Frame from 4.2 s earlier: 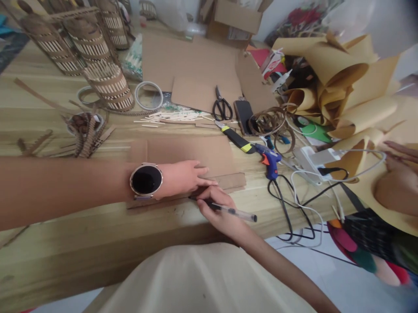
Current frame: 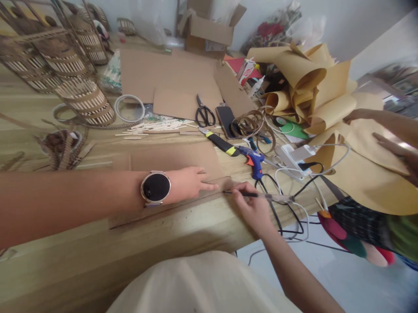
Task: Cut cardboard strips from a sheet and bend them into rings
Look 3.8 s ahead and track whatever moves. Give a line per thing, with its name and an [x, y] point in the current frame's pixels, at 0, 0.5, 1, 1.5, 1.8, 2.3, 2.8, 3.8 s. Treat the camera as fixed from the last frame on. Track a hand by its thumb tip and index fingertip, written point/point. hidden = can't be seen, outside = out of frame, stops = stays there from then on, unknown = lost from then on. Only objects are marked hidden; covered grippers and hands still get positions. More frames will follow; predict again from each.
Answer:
black and clear pen: [258, 196] [258, 196] [255, 208] [235, 208] [235, 209] [238, 213] [142, 241] [148, 237]
left hand: [188, 190]/[184, 200] [183, 188]/[183, 199] [190, 189]/[188, 200] [148, 199]/[155, 207] [118, 201]/[153, 205] [117, 203]/[154, 206] [130, 210]/[151, 213] unknown
right hand: [234, 190]/[234, 194] [233, 190]/[232, 196] [239, 190]/[232, 185] [228, 191]/[221, 188] [227, 192]/[221, 188] [224, 193]/[215, 184] [129, 236]/[127, 234] [136, 229]/[134, 230]

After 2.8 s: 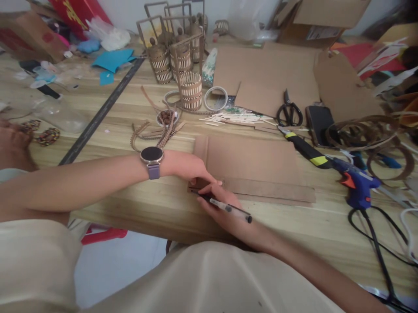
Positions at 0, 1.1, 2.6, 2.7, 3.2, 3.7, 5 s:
black and clear pen: [222, 205] [227, 205] [236, 204] [257, 206] [302, 206] [294, 172] [249, 140]
black and yellow utility knife: [305, 150] [305, 150] [305, 150] [305, 150] [305, 150] [305, 150] [313, 186]
narrow cardboard strip: [251, 188] [251, 188] [251, 188] [251, 188] [241, 185] [239, 171] [248, 163]
right hand: [202, 198]/[200, 196] [207, 196]/[206, 196] [215, 198]/[211, 195] [231, 197]/[228, 197] [280, 197]/[276, 193] [284, 162]/[277, 156] [308, 175]/[304, 192]

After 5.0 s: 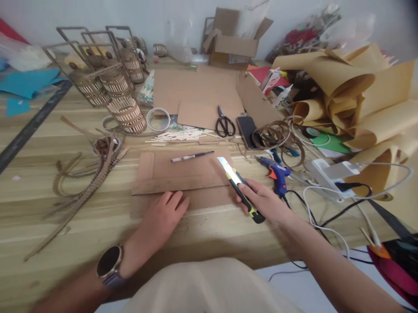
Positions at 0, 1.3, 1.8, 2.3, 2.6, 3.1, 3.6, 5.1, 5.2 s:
black and yellow utility knife: [242, 190] [217, 201] [222, 197] [225, 196] [227, 196] [234, 196] [237, 197] [237, 202] [238, 202]
right hand: [235, 183]/[238, 196] [198, 204]/[196, 200] [207, 200]/[197, 200] [211, 200]/[199, 202] [213, 201]/[201, 202] [220, 201]/[206, 202] [218, 199]/[209, 203] [226, 202]/[217, 203] [228, 202]/[218, 203]

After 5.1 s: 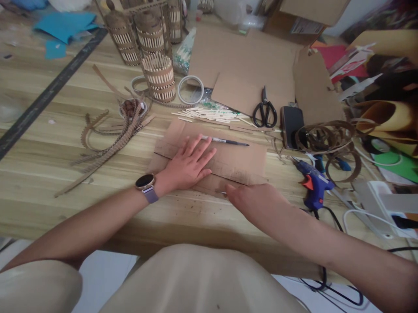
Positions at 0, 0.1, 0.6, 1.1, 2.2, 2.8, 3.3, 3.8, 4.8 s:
black and yellow utility knife: [261, 202] [262, 202] [269, 206] [275, 209] [291, 214] [298, 218] [309, 222] [309, 224] [292, 213]
left hand: [210, 171]/[215, 150] [210, 171]/[215, 150] [209, 170]/[215, 151] [210, 170]/[217, 151] [208, 170]/[218, 150] [208, 169]/[216, 150] [208, 168]/[215, 151] [207, 169]/[214, 151] [197, 169]/[205, 153]
right hand: [247, 198]/[235, 195] [248, 199]/[236, 195] [256, 200]/[238, 195] [260, 201]/[242, 196] [268, 203]/[252, 197] [274, 207]/[256, 197] [289, 212]/[263, 201] [280, 211]/[278, 213] [262, 200]/[252, 192]

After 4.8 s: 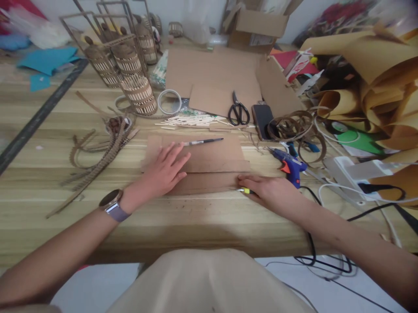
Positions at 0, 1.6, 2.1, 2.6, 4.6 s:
black and yellow utility knife: [273, 196] [224, 173] [231, 178] [253, 177] [255, 175]
right hand: [247, 189]/[238, 184] [207, 183]/[191, 186] [211, 183]/[201, 187] [232, 179]/[224, 179] [228, 178]/[224, 178]

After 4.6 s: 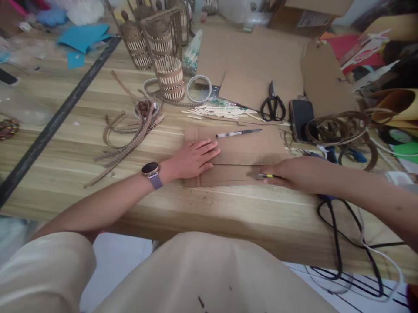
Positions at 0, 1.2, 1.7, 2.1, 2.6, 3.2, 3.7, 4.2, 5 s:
black and yellow utility knife: [287, 178] [244, 177] [247, 177] [246, 177] [259, 179] [242, 177] [237, 178] [263, 177] [229, 180]
right hand: [254, 177]/[249, 176] [222, 178]/[212, 180] [228, 178]/[213, 182] [225, 178]/[214, 181] [238, 179]/[226, 182] [208, 180]/[207, 175] [216, 178]/[207, 180] [234, 181]/[229, 181] [209, 180]/[203, 182]

